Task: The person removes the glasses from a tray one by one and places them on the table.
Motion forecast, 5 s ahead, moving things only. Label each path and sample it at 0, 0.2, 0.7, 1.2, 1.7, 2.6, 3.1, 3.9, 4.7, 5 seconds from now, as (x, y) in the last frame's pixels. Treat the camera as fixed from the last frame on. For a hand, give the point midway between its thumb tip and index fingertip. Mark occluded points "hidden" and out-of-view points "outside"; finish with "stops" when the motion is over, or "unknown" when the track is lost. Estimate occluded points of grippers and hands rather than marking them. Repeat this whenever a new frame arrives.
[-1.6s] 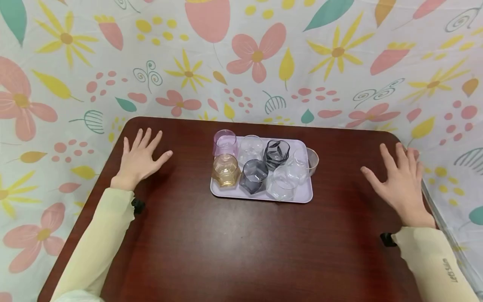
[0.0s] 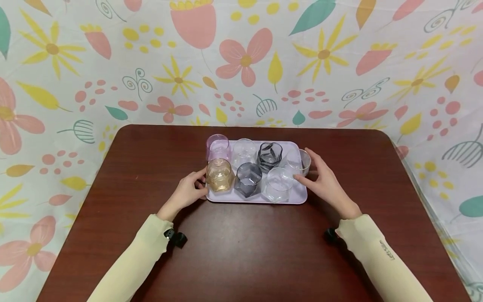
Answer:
clear faceted glass with gold rim: (297, 163) (298, 163) (311, 155) (334, 143) (319, 133) (314, 131) stops
right hand: (309, 163) (308, 163) (323, 153) (347, 139) (332, 129) (328, 126) (337, 134) (304, 176) (289, 183) (292, 184)

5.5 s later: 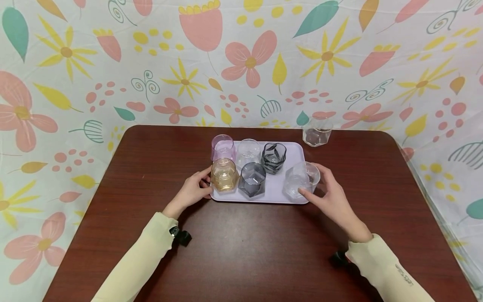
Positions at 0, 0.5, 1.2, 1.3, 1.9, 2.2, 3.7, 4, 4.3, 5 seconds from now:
wide clear faceted glass: (301, 181) (328, 172) (348, 156) (349, 154) (352, 139) (350, 136) (344, 135) stops
right hand: (314, 178) (341, 171) (361, 155) (362, 152) (366, 133) (364, 130) (369, 139) (362, 146) (349, 152) (308, 168)

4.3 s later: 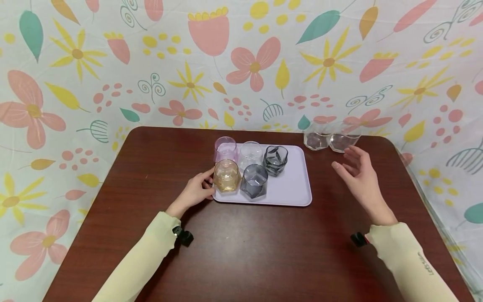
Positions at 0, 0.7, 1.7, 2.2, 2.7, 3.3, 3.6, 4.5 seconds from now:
smoky gray faceted glass: (254, 182) (254, 182) (254, 182) (255, 182) (258, 184) (281, 184) (298, 183) (349, 168)
right hand: (349, 155) (309, 170) (268, 179) (264, 177) (268, 180) (293, 180) (311, 180) (364, 166)

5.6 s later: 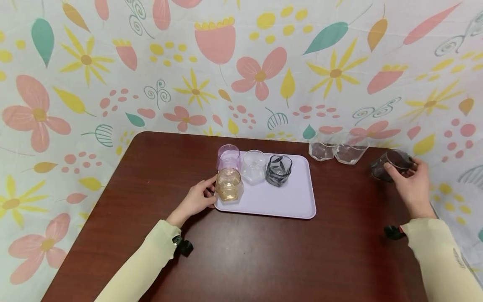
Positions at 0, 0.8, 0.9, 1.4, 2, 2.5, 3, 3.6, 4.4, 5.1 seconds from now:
smoky gray faceted glass: (390, 166) (381, 154) stops
right hand: (408, 162) (398, 149) (397, 149) (398, 149) (401, 157) (391, 164) (366, 172) (337, 175) (305, 172) (291, 165)

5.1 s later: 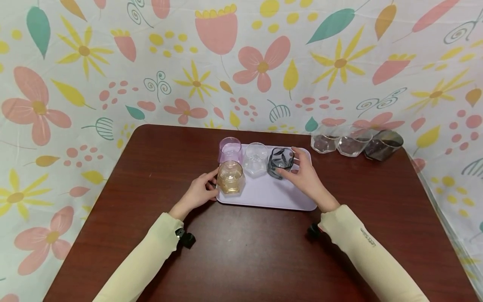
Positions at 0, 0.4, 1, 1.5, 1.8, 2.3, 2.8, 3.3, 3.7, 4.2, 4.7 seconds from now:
dark angular patterned glass: (281, 163) (281, 162) (282, 165) (293, 171) (307, 173) (334, 176) (360, 175) (386, 172) (400, 170) (399, 170) (395, 171)
right hand: (293, 158) (292, 158) (292, 161) (305, 167) (319, 170) (347, 172) (375, 170) (403, 168) (410, 169) (406, 171) (403, 171)

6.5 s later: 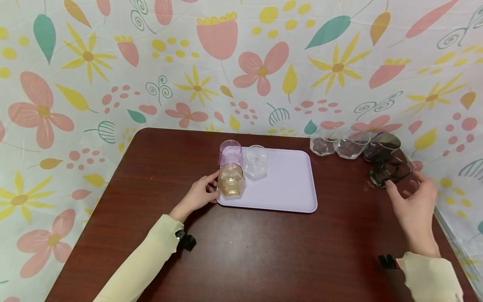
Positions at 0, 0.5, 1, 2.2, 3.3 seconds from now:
small clear textured glass: (256, 162) (256, 162) (256, 162) (256, 162) (265, 166)
right hand: (410, 177) (375, 174) (330, 170) (267, 155) (273, 161)

